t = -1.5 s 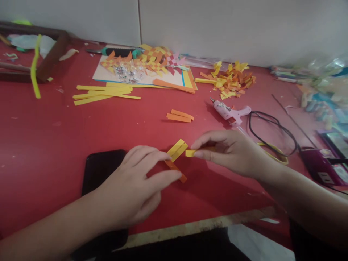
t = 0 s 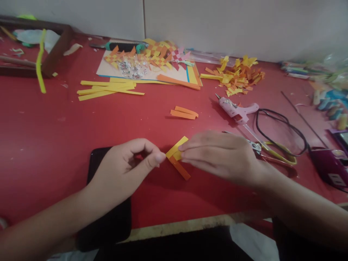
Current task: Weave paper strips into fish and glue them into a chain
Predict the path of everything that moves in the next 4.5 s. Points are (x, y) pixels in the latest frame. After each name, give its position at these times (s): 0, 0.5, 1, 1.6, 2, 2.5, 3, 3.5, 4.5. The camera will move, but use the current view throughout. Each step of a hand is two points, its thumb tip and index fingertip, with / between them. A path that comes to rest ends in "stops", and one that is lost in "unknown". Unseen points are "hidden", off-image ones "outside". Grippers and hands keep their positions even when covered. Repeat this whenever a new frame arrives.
left hand: (160, 150)/(156, 162) (167, 174)/(172, 162) (168, 176)/(169, 167) (168, 174)/(168, 170) (168, 174)/(171, 168) (168, 176)/(172, 167) (168, 176)/(174, 167) (168, 176)/(175, 166) (166, 178)/(173, 166)
right hand: (190, 161)/(183, 162) (190, 162)/(182, 167) (187, 160)/(179, 165) (185, 161)/(178, 166) (185, 163)/(179, 166) (185, 163)/(179, 166) (185, 159)/(178, 156) (185, 161)/(181, 162) (185, 161)/(182, 163)

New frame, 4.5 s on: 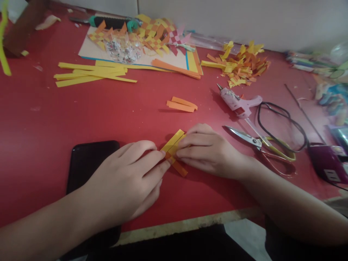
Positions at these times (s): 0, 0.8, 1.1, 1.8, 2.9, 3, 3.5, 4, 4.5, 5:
yellow and orange paper weave: (172, 148) (175, 145) (175, 145) (175, 145) (182, 179) (183, 172) (188, 185) (175, 170) (180, 169) (184, 168)
folded yellow paper strip: (173, 159) (180, 149) (181, 150) (179, 149) (189, 164) (190, 163) (193, 176) hidden hidden hidden
left hand: (159, 177)/(168, 163) (160, 179)/(171, 166) (160, 179)/(174, 164) (160, 178)/(172, 163) (166, 175)/(178, 173) (173, 187)/(181, 168) (169, 181)/(182, 169) (172, 166)/(170, 153) (172, 167)/(172, 152) (174, 172)/(177, 155)
right hand: (182, 158)/(178, 160) (192, 166)/(181, 159) (190, 165)/(180, 159) (181, 170)/(180, 163) (190, 180)/(193, 182) (196, 180)/(198, 181) (212, 186)/(207, 182) (198, 169)/(188, 154) (192, 159)/(193, 163) (192, 160)/(200, 162)

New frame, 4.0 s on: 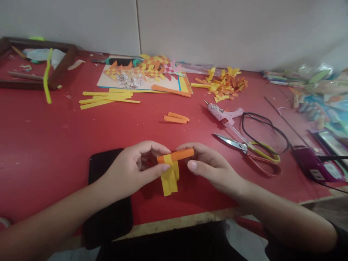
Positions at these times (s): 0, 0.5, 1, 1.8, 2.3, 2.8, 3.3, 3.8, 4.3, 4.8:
yellow and orange paper weave: (171, 168) (175, 167) (178, 167) (175, 167) (173, 168) (173, 167) (173, 167) (168, 167) (172, 150) (169, 149)
left hand: (168, 165)/(167, 156) (168, 165)/(169, 155) (170, 170)/(172, 157) (169, 162)/(168, 156) (168, 159)/(166, 155) (168, 161)/(167, 156) (167, 160)/(167, 154) (167, 158)/(166, 154) (173, 137)/(168, 134) (171, 138)/(166, 136)
right hand: (187, 164)/(180, 155) (184, 159)/(185, 163) (183, 159)/(191, 163) (186, 155)/(186, 158) (187, 153)/(191, 159) (186, 153)/(190, 158) (186, 151)/(187, 156) (181, 164)/(177, 160) (182, 148)/(170, 143) (180, 150)/(173, 149)

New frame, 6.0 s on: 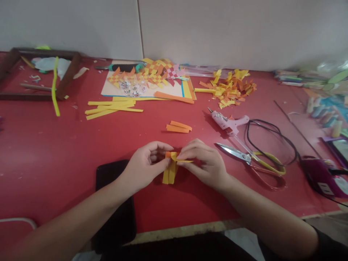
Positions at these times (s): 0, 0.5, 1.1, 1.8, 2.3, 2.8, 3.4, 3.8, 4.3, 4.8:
yellow and orange paper weave: (170, 165) (176, 172) (171, 167) (172, 172) (172, 172) (175, 168) (176, 164) (177, 164) (176, 162) (176, 161)
folded yellow paper strip: (184, 161) (184, 160) (184, 163) (184, 153) (185, 161) (183, 173) hidden hidden hidden hidden
left hand: (173, 160)/(171, 152) (178, 165)/(175, 154) (175, 161)/(171, 154) (176, 167)/(171, 157) (175, 163)/(169, 156) (173, 165)/(168, 159) (173, 164)/(174, 157) (173, 166)/(175, 160) stops

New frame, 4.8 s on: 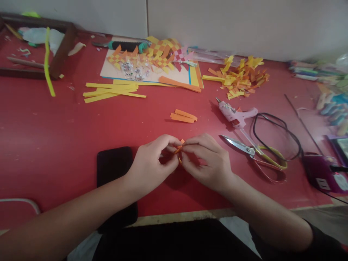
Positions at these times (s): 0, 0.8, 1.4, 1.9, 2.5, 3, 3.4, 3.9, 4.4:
yellow and orange paper weave: (180, 151) (180, 164) (178, 164) (178, 162) (177, 185) (176, 190) (176, 190) (179, 168) (181, 159)
folded yellow paper strip: hidden (187, 170) (185, 164) (182, 161) (187, 177) (188, 181) (188, 179) (188, 153) (188, 145)
left hand: (175, 156)/(179, 148) (180, 163)/(177, 152) (180, 159)/(178, 147) (178, 162)/(176, 149) (186, 181)/(181, 165) (186, 188)/(180, 169) (187, 186)/(180, 167) (186, 161)/(177, 150) (186, 153)/(179, 145)
right hand: (184, 152)/(180, 152) (187, 156)/(184, 160) (185, 155)/(184, 157) (184, 157)/(183, 161) (189, 178)/(189, 181) (191, 183)/(191, 186) (193, 180)/(194, 182) (190, 152)/(190, 136) (190, 150)/(197, 125)

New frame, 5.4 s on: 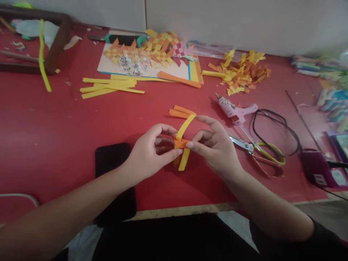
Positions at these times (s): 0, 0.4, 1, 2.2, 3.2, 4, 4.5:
yellow and orange paper weave: (182, 149) (175, 147) (176, 148) (173, 150) (176, 157) (180, 158) (180, 160)
folded yellow paper strip: (182, 131) (178, 134) (175, 141) (185, 137) (184, 143) (183, 151) (185, 145)
left hand: (183, 151)/(175, 137) (177, 137)/(173, 136) (170, 141)/(167, 135) (159, 145)/(166, 147) (171, 149)/(172, 141) (176, 151)/(178, 141) (177, 154)/(178, 143)
right hand: (185, 143)/(195, 119) (187, 142)/(196, 120) (186, 140)/(193, 121) (187, 135)/(183, 132) (183, 141)/(184, 140) (180, 146)/(185, 145) (182, 144)/(188, 143)

